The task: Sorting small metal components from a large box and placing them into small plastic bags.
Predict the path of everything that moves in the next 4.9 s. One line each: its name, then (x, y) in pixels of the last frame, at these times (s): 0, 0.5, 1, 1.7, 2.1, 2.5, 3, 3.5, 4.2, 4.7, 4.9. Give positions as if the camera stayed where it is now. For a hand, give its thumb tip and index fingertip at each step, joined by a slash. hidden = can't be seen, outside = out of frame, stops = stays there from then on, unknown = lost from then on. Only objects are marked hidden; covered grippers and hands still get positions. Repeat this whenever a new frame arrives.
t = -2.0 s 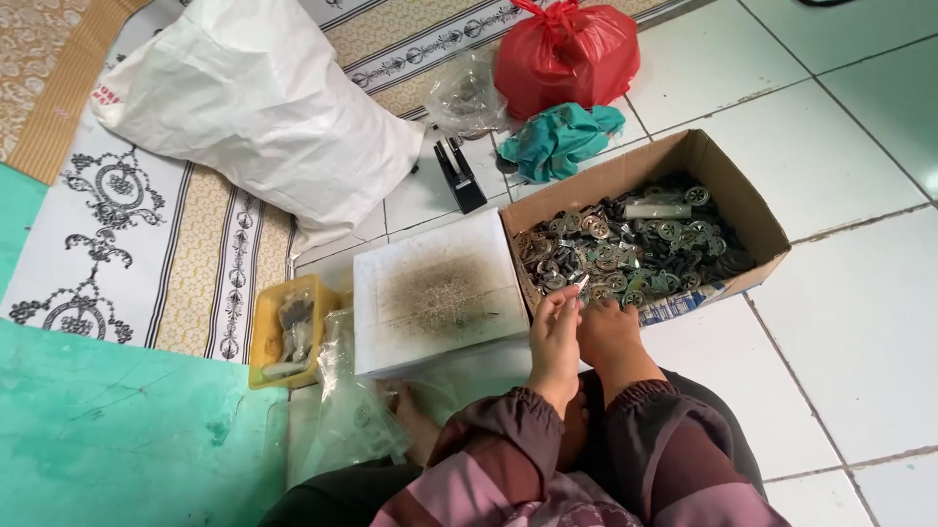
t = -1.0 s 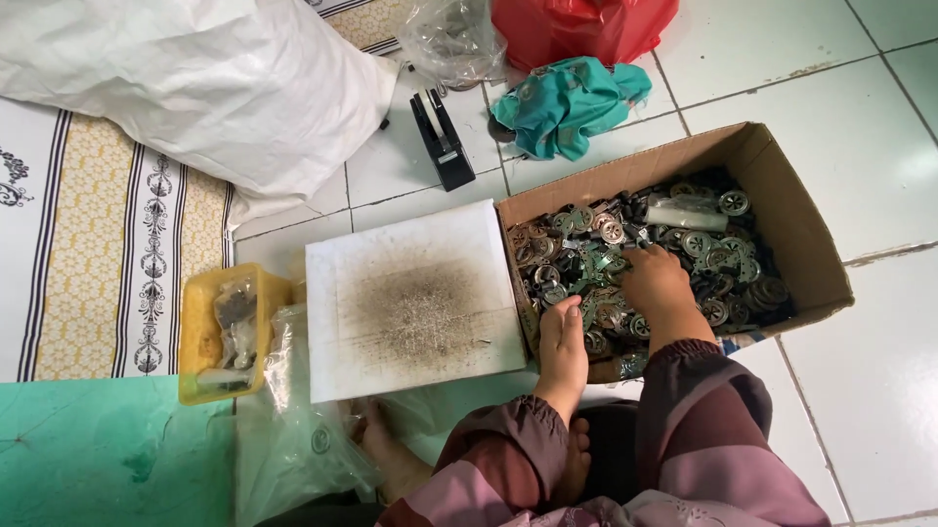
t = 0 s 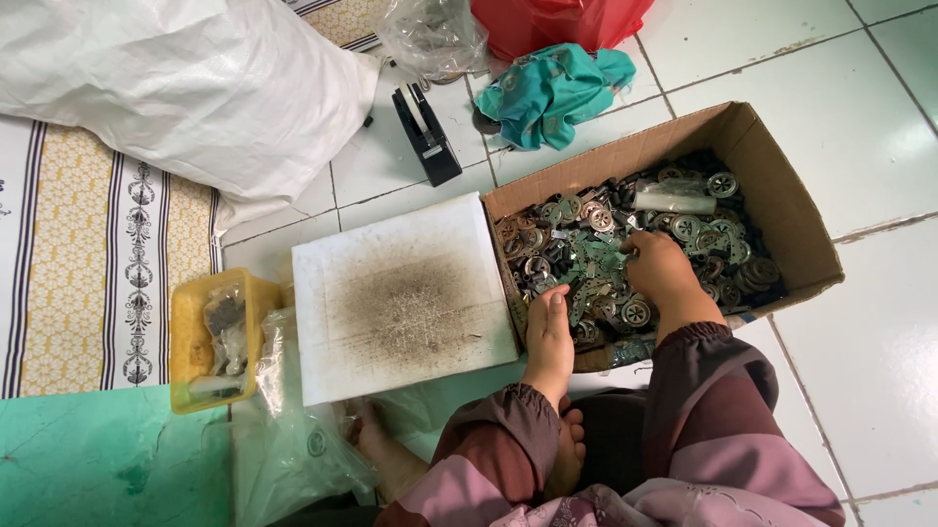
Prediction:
left hand: (552, 290)/(567, 282) (556, 291)/(572, 283) (561, 290)/(581, 284) (557, 287)/(582, 288) (559, 291)/(584, 289) (539, 299)/(576, 291) (532, 288)/(574, 280) (533, 286)/(574, 279) (534, 284)/(591, 281) stops
right hand: (638, 262)/(625, 250) (646, 244)/(632, 239) (610, 274)/(608, 254) (617, 264)/(607, 257) (622, 267)/(616, 257) (603, 323)/(599, 304) (610, 307)/(599, 290) (635, 297)/(633, 266) (618, 288)/(604, 276) (658, 274)/(653, 266) (637, 268)/(638, 258)

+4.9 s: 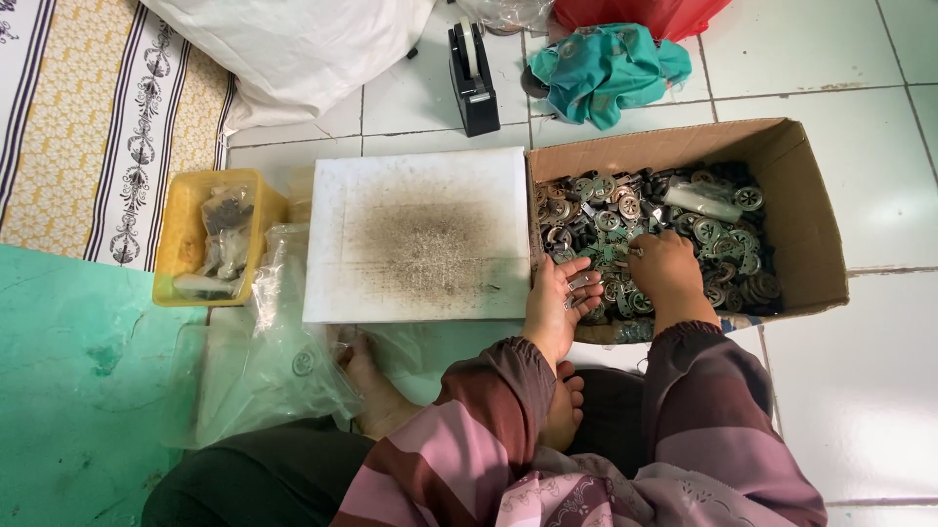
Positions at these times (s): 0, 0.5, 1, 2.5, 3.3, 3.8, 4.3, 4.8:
left hand: (540, 256)/(588, 262) (538, 256)/(585, 261) (545, 255)/(587, 262) (559, 259)/(587, 268) (556, 259)/(587, 266) (543, 257)/(591, 261) (538, 257)/(585, 259) (597, 278)/(591, 273)
right hand: (634, 258)/(635, 249) (629, 253)/(636, 243) (629, 244)/(630, 243) (644, 240)/(642, 243) (620, 254)/(635, 234) (612, 259)/(622, 235) (623, 258)/(621, 248) (620, 262)/(624, 255)

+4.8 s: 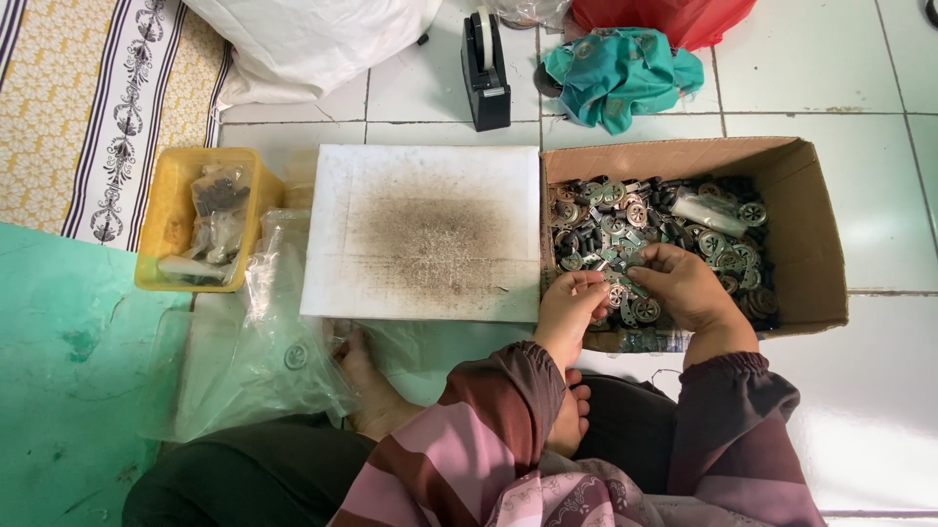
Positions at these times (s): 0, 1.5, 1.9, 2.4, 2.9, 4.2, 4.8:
bunch of small flat metal tabs: hidden (591, 327) (542, 335) (399, 281) hidden (363, 207) (363, 207)
dark metal part with green tab: (635, 259) (631, 264) (655, 268) (490, 256) (481, 255) (485, 246) (513, 231)
left hand: (607, 287)/(601, 281) (587, 283)/(610, 281) (542, 274)/(558, 268) (405, 242)/(425, 237) (440, 241)/(447, 224) (480, 267)/(471, 258) (464, 258)/(461, 242)
right hand: (632, 272)/(636, 266) (632, 275)/(637, 270) (663, 252)/(675, 253) (487, 248)/(491, 247) (479, 253)/(484, 250) (492, 244)/(499, 237) (514, 233)/(523, 228)

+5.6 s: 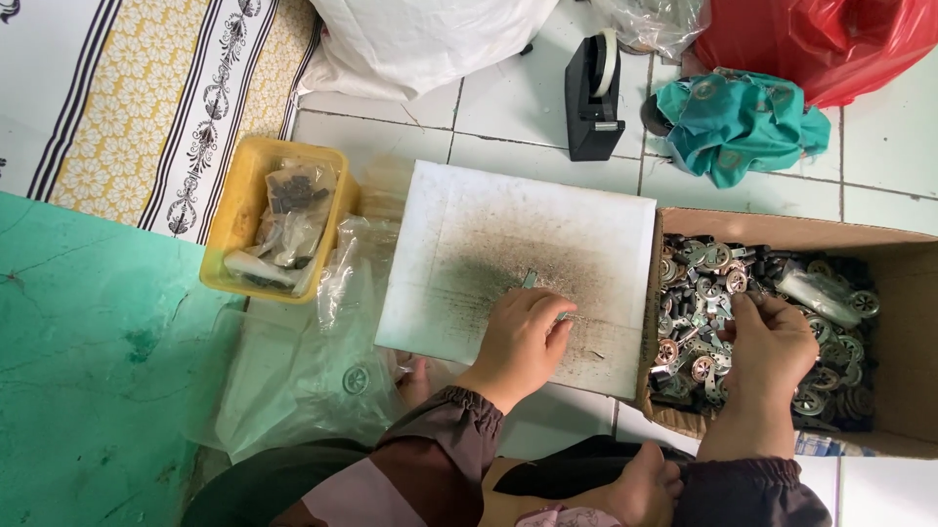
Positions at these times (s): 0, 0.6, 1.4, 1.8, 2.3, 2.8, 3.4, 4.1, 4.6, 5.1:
bunch of small flat metal tabs: (531, 280) (531, 280) (531, 280) (565, 308) (575, 310) (563, 296) stops
left hand: (564, 323)/(571, 312) (584, 315)/(606, 304) (562, 301)/(571, 290) (547, 293)/(540, 279) (575, 310)/(576, 291) (666, 395)/(682, 385) (705, 368)/(696, 364) (701, 371)/(699, 366) (703, 368)/(701, 363) (709, 318)/(712, 316)
right hand: (745, 298)/(748, 300) (638, 327)/(641, 303) (736, 320)/(730, 304) (627, 321)/(619, 306) (599, 319)/(595, 303) (779, 337)/(777, 321) (677, 312)/(692, 297) (668, 317)/(676, 300) (693, 324)/(689, 317) (751, 346)/(746, 340)

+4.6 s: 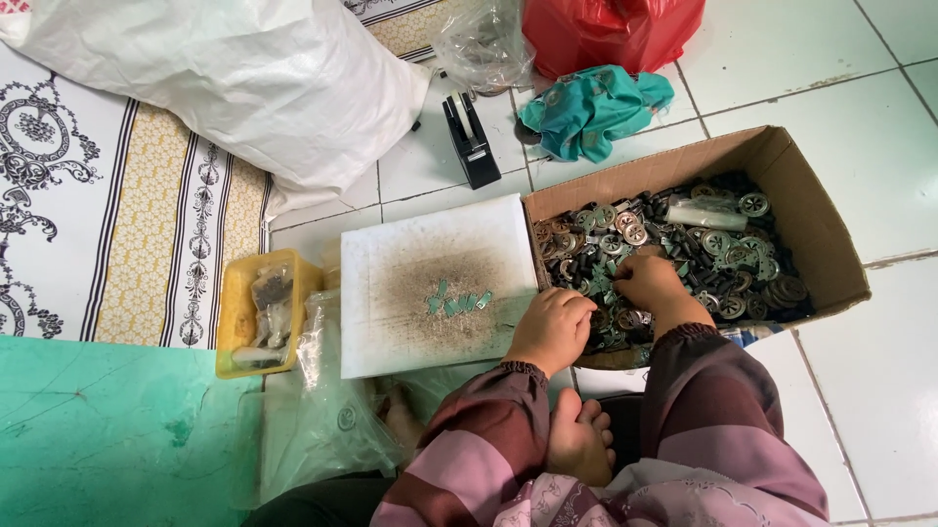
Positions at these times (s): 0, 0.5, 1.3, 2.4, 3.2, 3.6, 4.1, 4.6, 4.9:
few small shiny metal tabs: hidden hidden hidden hidden (579, 298) (571, 283) (565, 291) stops
left hand: (587, 312)/(589, 309) (571, 270)/(588, 269) (587, 292)/(594, 274) (576, 288)/(584, 273) (560, 272)/(581, 272) (571, 286)/(570, 265) (540, 276)/(558, 260) stops
right hand: (620, 285)/(618, 280) (621, 279)/(622, 276) (727, 254)/(735, 235) (624, 284)/(623, 278) (609, 269)/(605, 263) (611, 283)/(607, 275) (622, 256)/(611, 248) (581, 279)/(593, 270) (618, 271)/(631, 269)

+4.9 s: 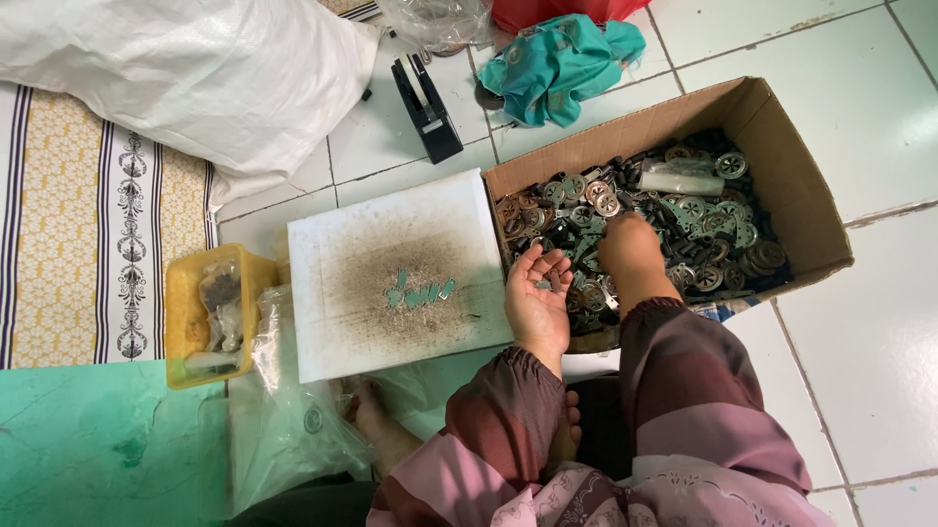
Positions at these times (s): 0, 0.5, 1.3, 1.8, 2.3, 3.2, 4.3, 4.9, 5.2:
few small shiny metal tabs: (544, 284) (547, 284) (571, 291) stops
left hand: (523, 261)/(537, 249) (524, 260)/(541, 248) (542, 261)/(571, 257) (549, 263)/(578, 257) (549, 262)/(577, 258) (547, 262)/(580, 259) stops
right hand: (604, 249)/(617, 245) (634, 209)/(629, 195) (625, 245)/(611, 232) (665, 244)/(659, 240) (635, 261)/(633, 253) (629, 262)/(628, 249) (613, 255)/(613, 250) (622, 249)/(630, 250) (627, 247)/(627, 252)

